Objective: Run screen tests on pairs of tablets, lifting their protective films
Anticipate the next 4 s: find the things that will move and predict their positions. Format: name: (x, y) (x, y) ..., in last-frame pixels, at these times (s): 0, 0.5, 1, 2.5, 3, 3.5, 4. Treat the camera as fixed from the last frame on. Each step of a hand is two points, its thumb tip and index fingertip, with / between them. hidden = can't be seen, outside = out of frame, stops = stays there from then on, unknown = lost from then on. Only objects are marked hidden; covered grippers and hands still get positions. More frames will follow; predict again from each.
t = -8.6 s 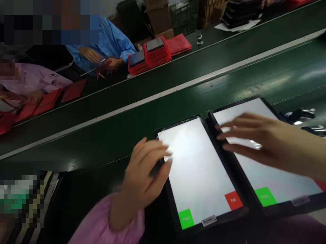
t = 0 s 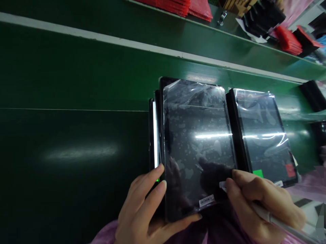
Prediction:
black tablet with two small labels: (199, 148) (198, 148) (198, 148) (214, 155) stops
clear protective film: (199, 148) (198, 148) (198, 148) (214, 155) stops
white pen: (270, 218) (271, 219) (272, 219) (300, 177) (287, 171) stops
left hand: (183, 207)/(164, 183) (183, 206)/(163, 182) (183, 205)/(163, 181) (255, 139)/(263, 122) (235, 126)/(246, 126) (232, 107)/(237, 104) (235, 107)/(243, 93)

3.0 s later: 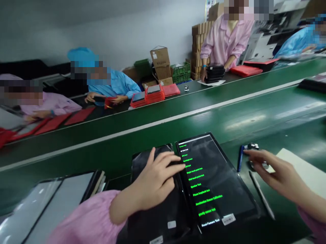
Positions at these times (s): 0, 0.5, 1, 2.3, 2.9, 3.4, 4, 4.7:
black tablet with two small labels: (158, 200) (158, 200) (158, 200) (162, 195) (159, 196) (148, 127) (155, 138) (170, 135)
black tablet with barcode label: (214, 182) (214, 182) (214, 182) (212, 180) (219, 181) (217, 150) (215, 122) (215, 122)
clear protective film: (158, 200) (158, 200) (158, 200) (162, 195) (159, 196) (148, 127) (155, 138) (162, 137)
left hand: (165, 172)/(184, 166) (173, 156)/(185, 148) (169, 157)/(179, 144) (136, 191)/(135, 191) (138, 182)/(140, 172) (138, 123)/(143, 128) (134, 151)/(145, 156) unknown
right hand: (250, 161)/(240, 153) (235, 154)/(228, 148) (223, 160)/(222, 145) (211, 141)/(210, 133) (227, 159)/(224, 157) unknown

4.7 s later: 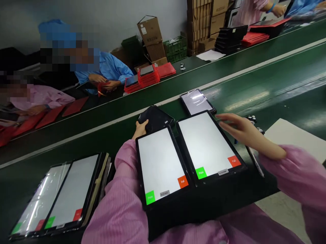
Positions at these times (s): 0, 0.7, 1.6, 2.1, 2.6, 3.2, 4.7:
black tablet with two small labels: (167, 113) (185, 107) stops
clear protective film: (186, 109) (229, 97) stops
clear protective film: (209, 146) (209, 146) (192, 114) (189, 117) (181, 107) (178, 99) (175, 99)
right hand: (218, 125)/(212, 120) (216, 178)/(208, 187) (236, 169)/(237, 148) (242, 158)/(238, 148) (231, 143)/(231, 141) (217, 152)/(207, 138) (204, 134)/(198, 129)

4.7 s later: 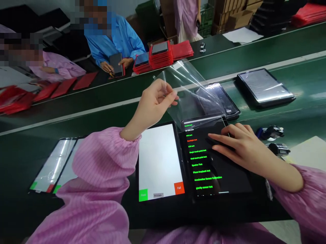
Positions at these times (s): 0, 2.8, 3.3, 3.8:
left hand: (179, 93)/(171, 96) (174, 123)/(170, 121) (172, 142)/(169, 138) (140, 197)/(141, 204)

